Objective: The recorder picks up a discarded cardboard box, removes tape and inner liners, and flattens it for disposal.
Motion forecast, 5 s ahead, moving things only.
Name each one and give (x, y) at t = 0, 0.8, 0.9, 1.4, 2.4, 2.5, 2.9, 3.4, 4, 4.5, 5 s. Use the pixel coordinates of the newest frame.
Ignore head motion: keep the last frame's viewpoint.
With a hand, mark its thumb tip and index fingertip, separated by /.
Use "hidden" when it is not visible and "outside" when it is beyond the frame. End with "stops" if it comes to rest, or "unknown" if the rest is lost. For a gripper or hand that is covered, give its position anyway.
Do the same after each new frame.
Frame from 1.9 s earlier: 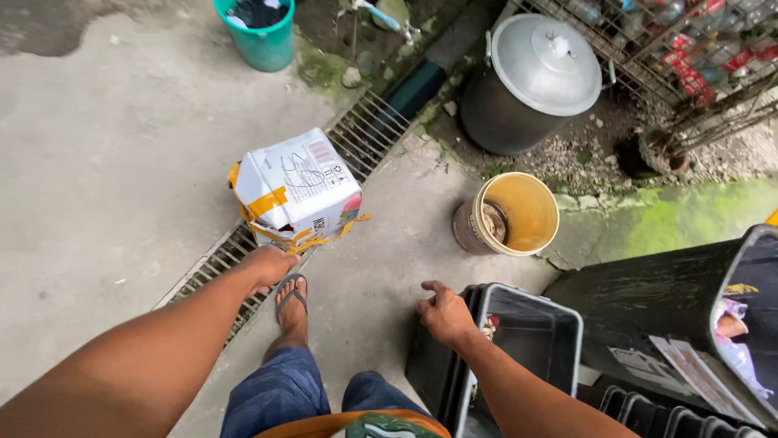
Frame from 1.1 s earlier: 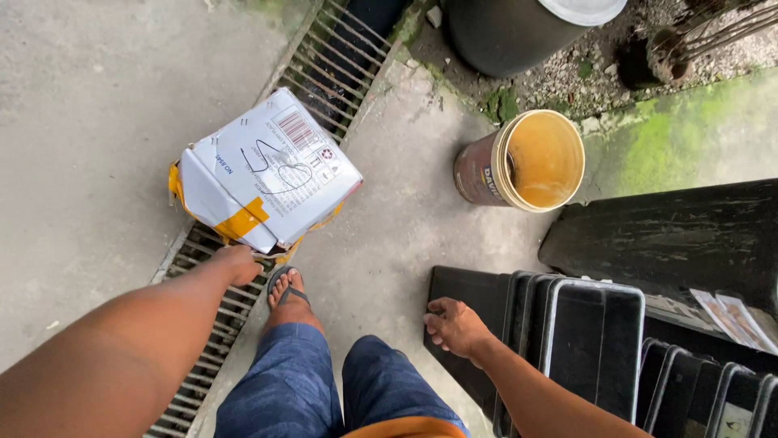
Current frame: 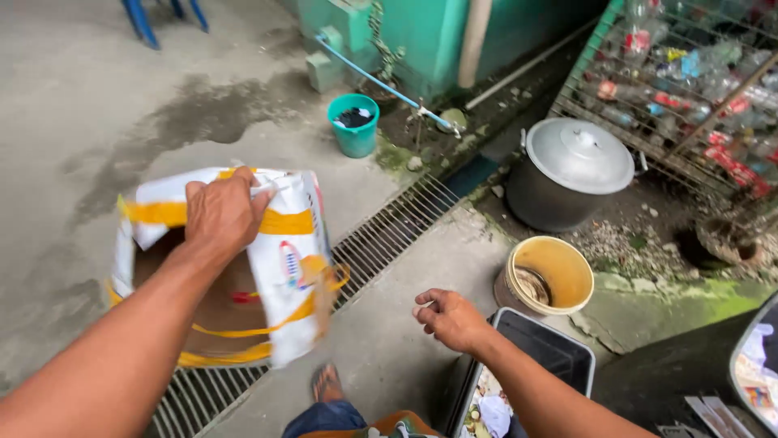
white Fruity Chew cardboard box: (222, 265) (673, 416) outside outside outside outside outside outside outside outside outside
left hand: (270, 197)/(253, 188) (682, 340)/(620, 265) outside/(762, 292) unknown
right hand: (416, 312)/(419, 303) outside/(758, 387) outside outside outside outside outside outside outside outside outside

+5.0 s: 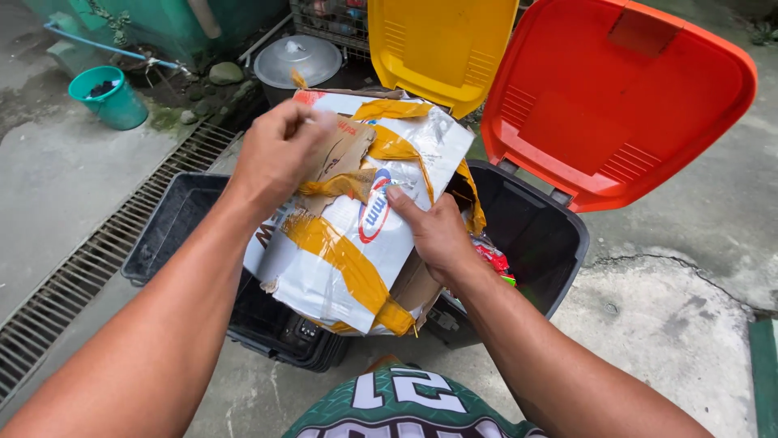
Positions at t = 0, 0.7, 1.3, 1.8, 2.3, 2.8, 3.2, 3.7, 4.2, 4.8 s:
white Fruity Chew cardboard box: (362, 213) (380, 216) (550, 245) (482, 183) (437, 196) (480, 203) (478, 219) (460, 213) (455, 215) (452, 213)
brown cardboard scrap: (334, 152) (209, 87) (318, 167) hidden hidden hidden hidden hidden hidden hidden
short yellow tape strip: (338, 186) (338, 186) (338, 186) (513, 134) (491, 157) (269, 84) (274, 32) (361, 120) (379, 97) (377, 103)
left hand: (344, 141)/(336, 131) (116, 8)/(144, 68) (269, 166)/(274, 162) (497, 153)/(461, 141) (460, 153)/(440, 174) (244, 49)/(245, 82) (256, 10)/(259, 25) (348, 100)/(359, 104) (376, 115)/(376, 111) (374, 115)/(357, 102)
right hand: (391, 194)/(383, 194) (466, 199)/(460, 187) (567, 178)/(563, 172) (533, 141)/(527, 136) (507, 127)/(521, 160) (581, 150)/(582, 177) (595, 185)/(585, 210) (582, 185)/(568, 212) (578, 189)/(563, 216) (575, 186)/(557, 215)

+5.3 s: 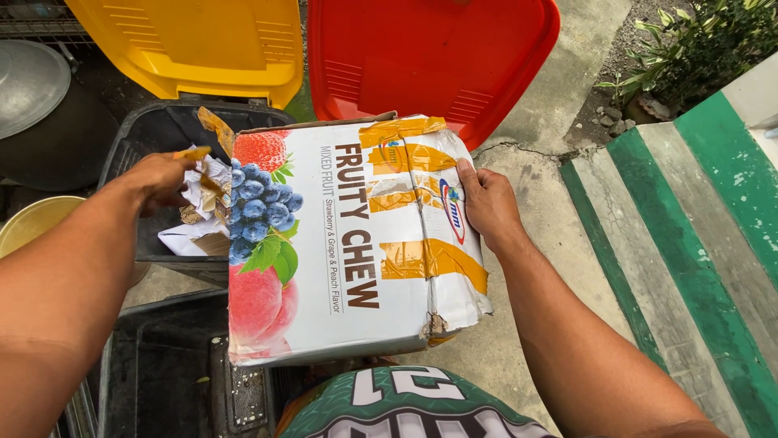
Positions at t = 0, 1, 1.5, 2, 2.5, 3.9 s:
white Fruity Chew cardboard box: (356, 238) (345, 226) (357, 233) (375, 227) (382, 234) (398, 233)
short yellow tape strip: (401, 127) (401, 127) (401, 127) (383, 81) (230, 108) hidden
left hand: (185, 171)/(175, 153) (179, 141)/(177, 142) (409, 111)/(381, 79) (373, 85)/(360, 90) (182, 97)/(186, 97) (415, 176)/(339, 147)
right hand: (461, 162)/(455, 192) (451, 154)/(448, 171) (436, 136)/(415, 145) (430, 133)/(409, 139) (417, 144)/(395, 153) (444, 148)/(457, 138)

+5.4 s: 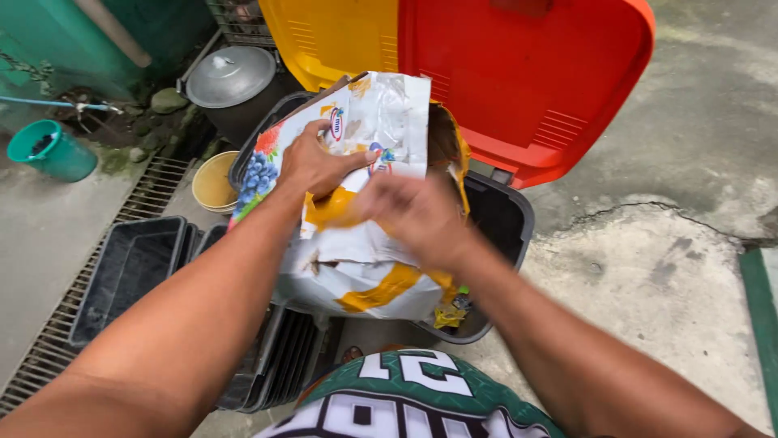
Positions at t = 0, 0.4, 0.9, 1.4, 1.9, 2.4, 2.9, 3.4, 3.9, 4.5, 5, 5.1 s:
white Fruity Chew cardboard box: (353, 201) (350, 190) (361, 205) (352, 200) (356, 189) (350, 177) (349, 187) (380, 201) (386, 203) (361, 179) (366, 99) (359, 105)
long tangled yellow tape: (338, 209) (496, 111) (449, 142) (424, 146) (402, 220) (362, 198) (353, 194) (338, 185) (362, 164) (323, 185) (325, 211) (348, 238)
left hand: (373, 165)/(326, 125) (327, 145)/(294, 122) (297, 119)/(313, 128) (316, 157)/(324, 152) (369, 238)/(339, 165) (344, 221)/(339, 155) (346, 198)/(334, 151) (345, 200)/(300, 161) (334, 194)/(318, 186) (347, 208)/(340, 197) (312, 195)/(301, 195) (311, 193)/(300, 189)
right hand: (363, 216)/(367, 220) (523, 124)/(528, 115) (396, 189)/(417, 170) (389, 176)/(396, 166) (387, 222)/(389, 218) (370, 208)/(379, 227) (341, 193)/(374, 219) (363, 191)/(386, 215) (376, 172)/(381, 167) (327, 190)/(352, 194) (298, 189)/(318, 197) (282, 199)/(300, 203)

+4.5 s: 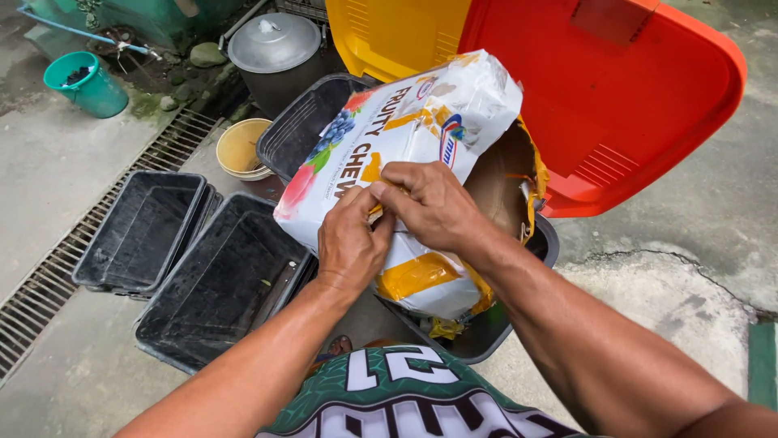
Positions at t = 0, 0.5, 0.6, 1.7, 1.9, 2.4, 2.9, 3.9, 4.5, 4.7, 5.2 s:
white Fruity Chew cardboard box: (413, 183) (441, 106) (435, 112) (442, 134) (438, 180) (367, 157) (312, 152) (336, 149) (345, 154) (389, 207) (390, 222)
long tangled yellow tape: (374, 183) (377, 209) (397, 241) (356, 224) (396, 210) (505, 219) (542, 294) (381, 232) (524, 87) (475, 7) (352, 140)
left hand: (393, 210)/(387, 197) (362, 190)/(351, 188) (362, 188)/(353, 182) (375, 172)/(361, 164) (343, 135)/(331, 134) (254, 111)/(247, 118) (209, 115)/(203, 117) (375, 136)/(337, 121) (377, 155)/(360, 151) (411, 197)/(388, 192) (337, 112)/(346, 113)
right hand: (379, 188)/(401, 197) (356, 183)/(371, 193) (341, 190)/(355, 197) (366, 217)/(379, 228) (391, 189)/(387, 205) (547, 163)/(534, 200) (589, 248)/(584, 278) (384, 182)/(387, 197) (574, 51)/(553, 63) (502, 15)/outside (354, 160)/(347, 139)

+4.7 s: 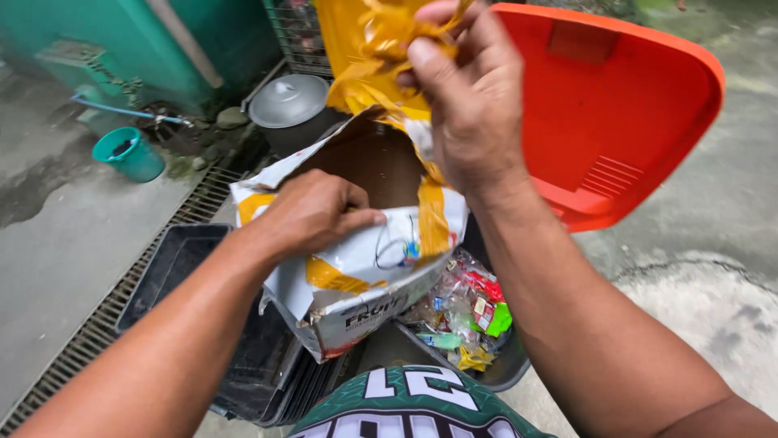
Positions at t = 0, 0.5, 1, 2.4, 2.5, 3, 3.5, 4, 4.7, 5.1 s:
white Fruity Chew cardboard box: (350, 231) (352, 246) (352, 246) (322, 232) (318, 228) (328, 230) (358, 248) (362, 223) (365, 207) (370, 216)
long tangled yellow tape: (395, 43) (321, 173) (308, 96) (287, 98) (292, 106) hidden hidden hidden hidden hidden
left hand: (382, 219)/(363, 217) (303, 149)/(315, 148) (292, 118)/(272, 72) (279, 96)/(274, 92) (281, 100)/(279, 96) (340, 92)/(340, 93) (373, 143)/(368, 117) (426, 295)/(426, 262) (409, 205)/(410, 197) (438, 222)/(434, 213)
right hand: (420, 46)/(430, 18) (322, 191)/(317, 172) (310, 143)/(342, 112) (397, 185)/(407, 199) (400, 188)/(410, 201) (466, 207)/(472, 213) (480, 248)/(472, 230) (484, 226)/(489, 230) (462, 181)/(470, 169) (443, 200)/(472, 224)

